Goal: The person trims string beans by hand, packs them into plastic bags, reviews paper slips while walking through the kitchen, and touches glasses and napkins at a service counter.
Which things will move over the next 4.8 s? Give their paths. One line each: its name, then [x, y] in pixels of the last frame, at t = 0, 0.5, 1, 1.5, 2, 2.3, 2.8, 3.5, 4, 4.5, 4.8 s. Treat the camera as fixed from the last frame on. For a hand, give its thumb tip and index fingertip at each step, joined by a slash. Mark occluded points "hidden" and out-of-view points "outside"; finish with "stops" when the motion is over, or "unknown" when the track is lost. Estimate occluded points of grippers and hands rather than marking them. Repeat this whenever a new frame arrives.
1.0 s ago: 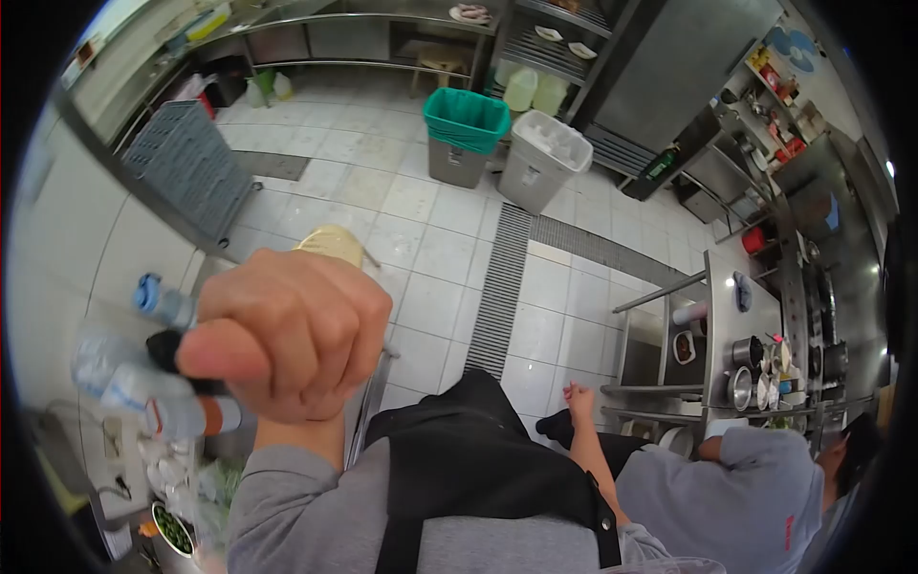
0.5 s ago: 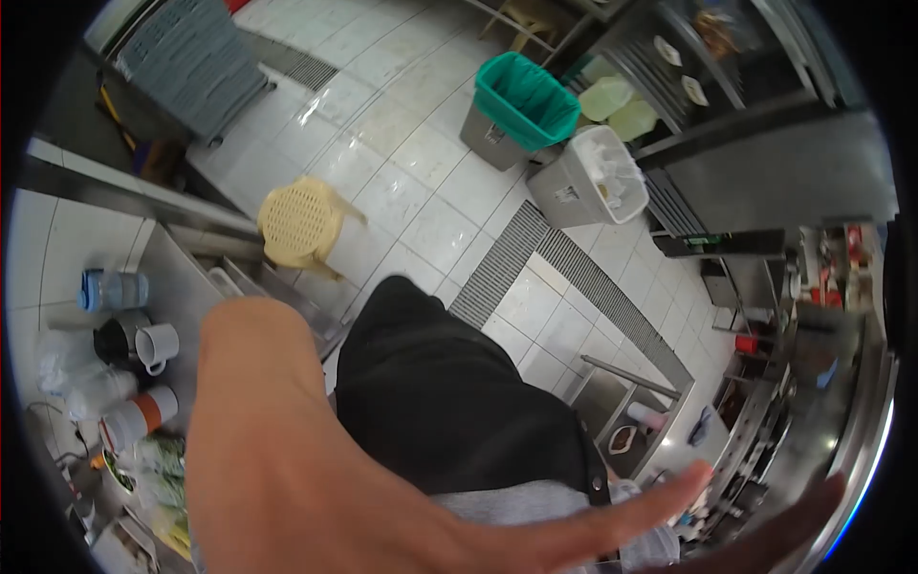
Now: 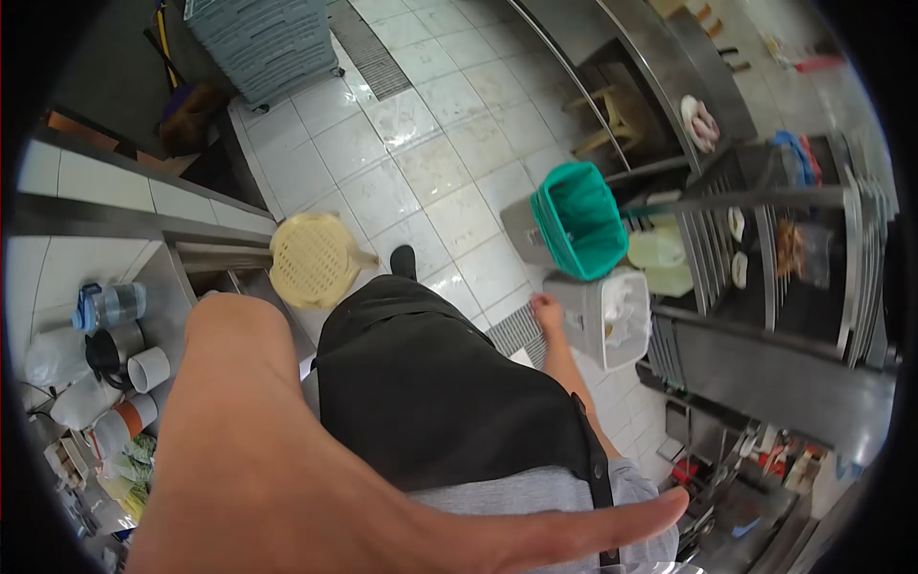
right hand: [532, 299]/[532, 298] [512, 222]/[513, 225] [415, 12]/[418, 13] [296, 46]/[297, 49] [249, 35]/[253, 36] [188, 61]/[192, 60] [124, 137]/[128, 136] [68, 178]/[71, 177] [79, 156]/[82, 153] unknown

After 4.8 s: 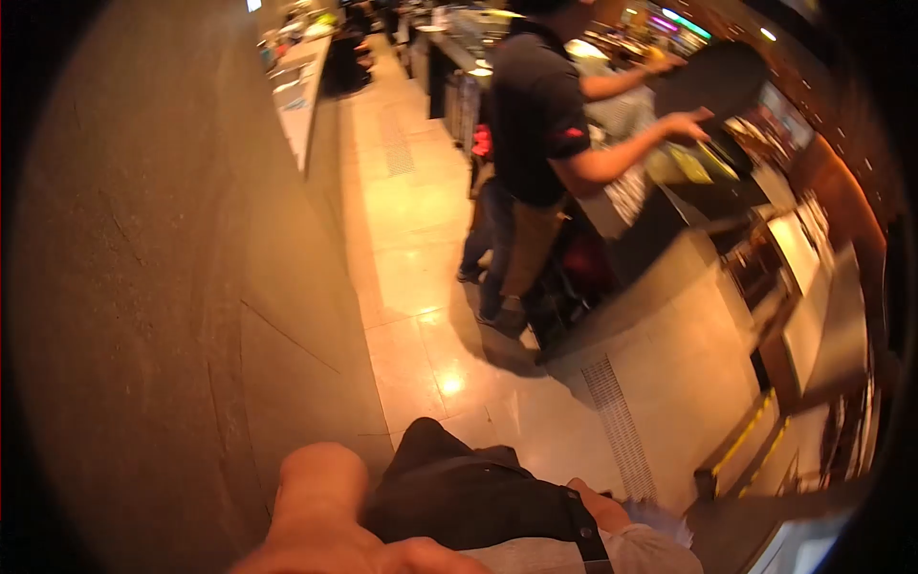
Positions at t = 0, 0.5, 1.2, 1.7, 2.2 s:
left hand: [235, 560]/outside [258, 82]/[254, 83] [379, 36]/[381, 34] [414, 92]/[416, 97] [513, 43]/[517, 46]
right hand: [569, 490]/[576, 490] [452, 310]/[453, 312] [453, 233]/[455, 237] [531, 62]/[532, 66] [628, 55]/[632, 62]

